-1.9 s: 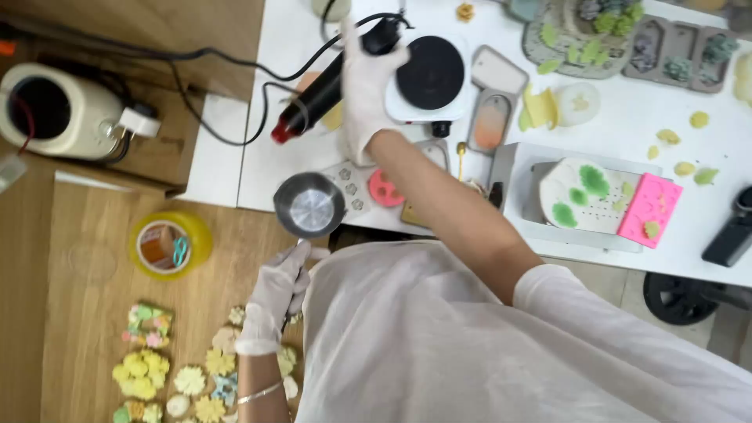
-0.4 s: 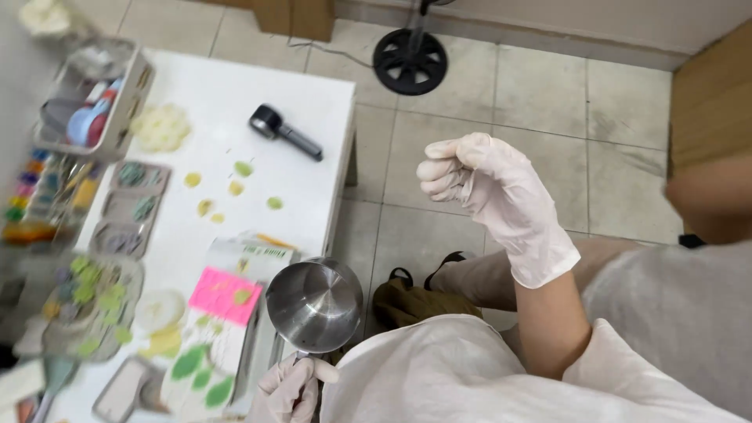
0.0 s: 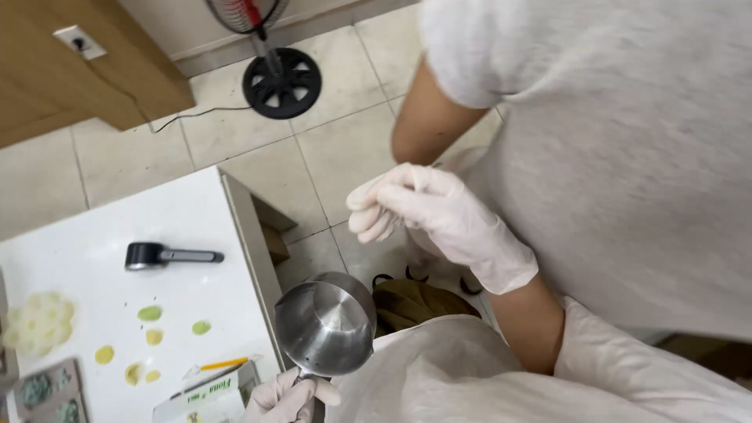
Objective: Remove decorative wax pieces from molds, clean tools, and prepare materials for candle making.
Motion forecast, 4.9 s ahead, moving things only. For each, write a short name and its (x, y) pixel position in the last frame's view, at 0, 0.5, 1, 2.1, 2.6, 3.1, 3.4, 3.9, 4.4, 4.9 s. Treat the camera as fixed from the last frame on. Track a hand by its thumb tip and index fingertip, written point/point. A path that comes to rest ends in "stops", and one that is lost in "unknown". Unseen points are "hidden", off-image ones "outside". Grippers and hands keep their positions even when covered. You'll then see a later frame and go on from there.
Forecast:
small steel pot with wooden handle: (325, 324) outside outside hidden hidden outside outside outside (459, 250) (650, 191)
white paper tissue: hidden hidden hidden outside outside outside outside outside (493, 247) outside
left hand: (307, 383)/(326, 393) outside outside unknown
right hand: (390, 190)/(364, 201) (95, 385)/(79, 409) outside outside outside unknown

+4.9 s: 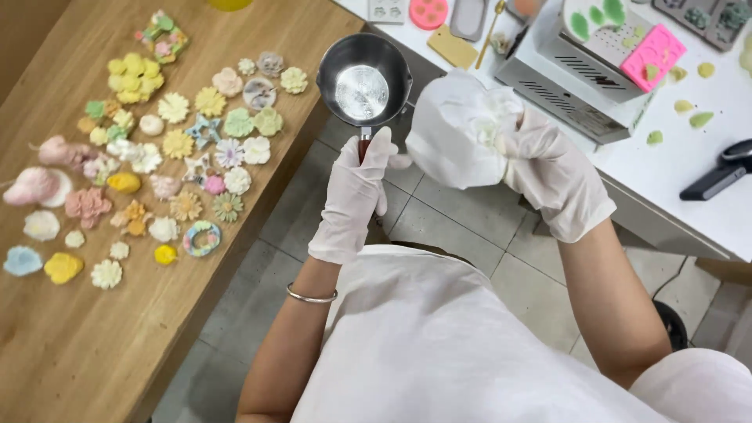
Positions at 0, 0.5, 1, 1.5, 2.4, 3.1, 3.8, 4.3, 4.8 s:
small steel pot with wooden handle: (364, 80) (495, 23) outside outside outside outside outside outside outside
white paper tissue: (461, 129) (522, 121) (532, 7) outside (523, 5) (545, 3) (561, 47) (620, 33) (620, 33)
left hand: (386, 134)/(392, 149) (530, 130)/(497, 127) (512, 90)/(496, 92) (556, 44)/(544, 47) (485, 66)/(502, 53) (512, 28)/(488, 45) (526, 56)/(506, 55) outside/(587, 3) outside
right hand: (495, 139)/(472, 100) (534, 138)/(539, 107) (564, 1)/(572, 2) outside (531, 21)/(529, 9) (538, 28)/(539, 20) (539, 68)/(536, 73) (566, 91)/(565, 80) outside

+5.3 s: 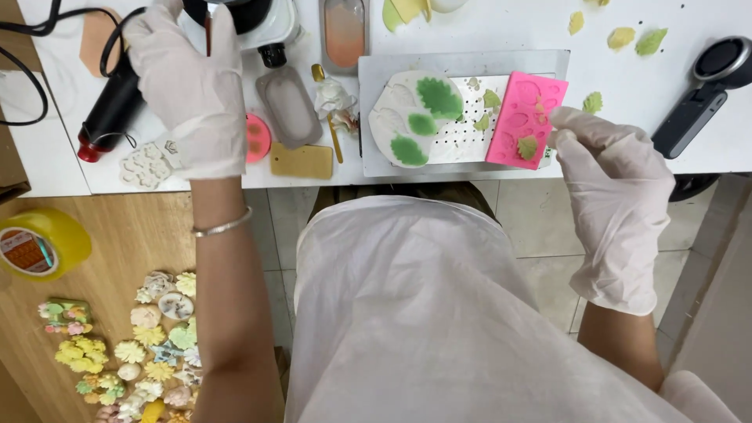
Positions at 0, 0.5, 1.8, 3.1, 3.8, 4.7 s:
small steel pot with wooden handle: (217, 7) (217, 69) stops
white silicone leaf mold: (414, 118) (419, 125) (434, 121) (438, 122) (427, 107) (426, 99)
large green wax leaf: (439, 96) (439, 96) (467, 102) (468, 109) (456, 88) (452, 71)
left hand: (224, 16)/(191, 11) (403, 102)/(391, 89) (424, 101)/(428, 81) (429, 82)/(434, 97) (408, 66)/(419, 72) (404, 58)/(417, 61)
right hand: (560, 138)/(560, 136) (460, 59)/(446, 46) (488, 63)/(478, 64) (498, 71)/(518, 83) (478, 60)/(509, 72) (490, 58)/(489, 64)

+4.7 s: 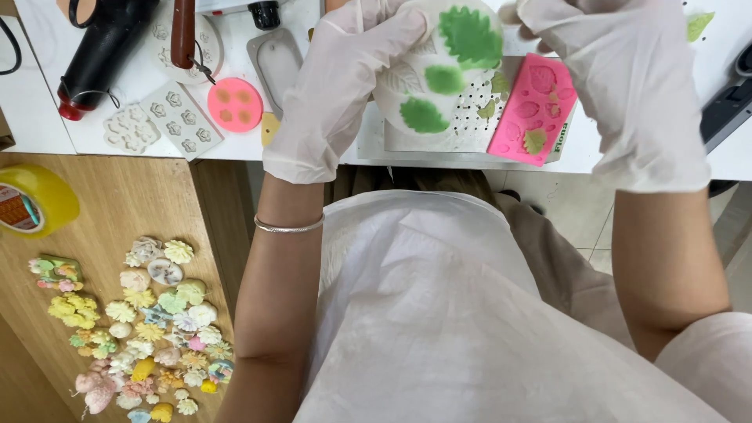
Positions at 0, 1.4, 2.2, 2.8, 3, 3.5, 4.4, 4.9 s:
white silicone leaf mold: (435, 68) (451, 88) (439, 87) (448, 130) stops
large green wax leaf: (470, 36) (503, 39) (542, 39) (555, 48) (556, 48) (548, 66) (541, 74) (548, 78)
left hand: (414, 16)/(429, 21) (451, 37)/(455, 38) (424, 55)/(424, 51) (509, 71)/(490, 0) (529, 80)/(515, 13) (516, 92)/(510, 23) (526, 101)/(518, 4) (533, 103)/(535, 10)
right hand: (515, 22)/(514, 29) (511, 45)/(513, 17) (597, 9)/(565, 4) (625, 13)/(561, 16) (625, 25)/(557, 23) (620, 36)/(555, 24) (599, 48)/(560, 33) (603, 49)/(555, 37)

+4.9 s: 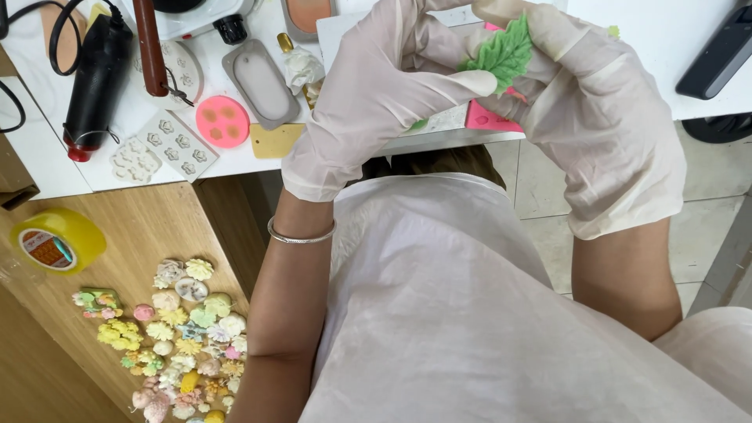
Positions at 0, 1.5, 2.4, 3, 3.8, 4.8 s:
large green wax leaf: (502, 54) (493, 16) (484, 11) (490, 26) (458, 39) (437, 64)
left hand: (489, 83)/outside (476, 24)/(468, 22) (469, 38)/(467, 13) (457, 35)/outside (443, 73)/outside (419, 71)/(428, 22)
right hand: (552, 15)/(504, 10) (501, 43)/outside outside outside (500, 35)/(457, 12) (474, 64)/(450, 46)

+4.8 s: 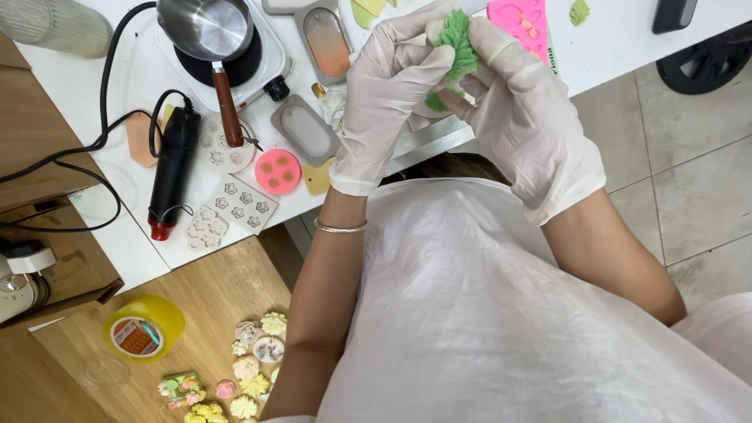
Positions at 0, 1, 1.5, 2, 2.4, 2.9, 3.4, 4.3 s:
large green wax leaf: (456, 45) (521, 25) outside outside outside outside outside outside
black handheld fan: (674, 12) (674, 12) (674, 12) (674, 12) (674, 12) (674, 12) (674, 12) outside
left hand: (442, 56)/(438, 19) (493, 38)/(492, 3) outside outside outside outside outside outside
right hand: (489, 29)/(464, 26) (562, 7)/outside outside outside outside outside outside (637, 9)/(664, 7)

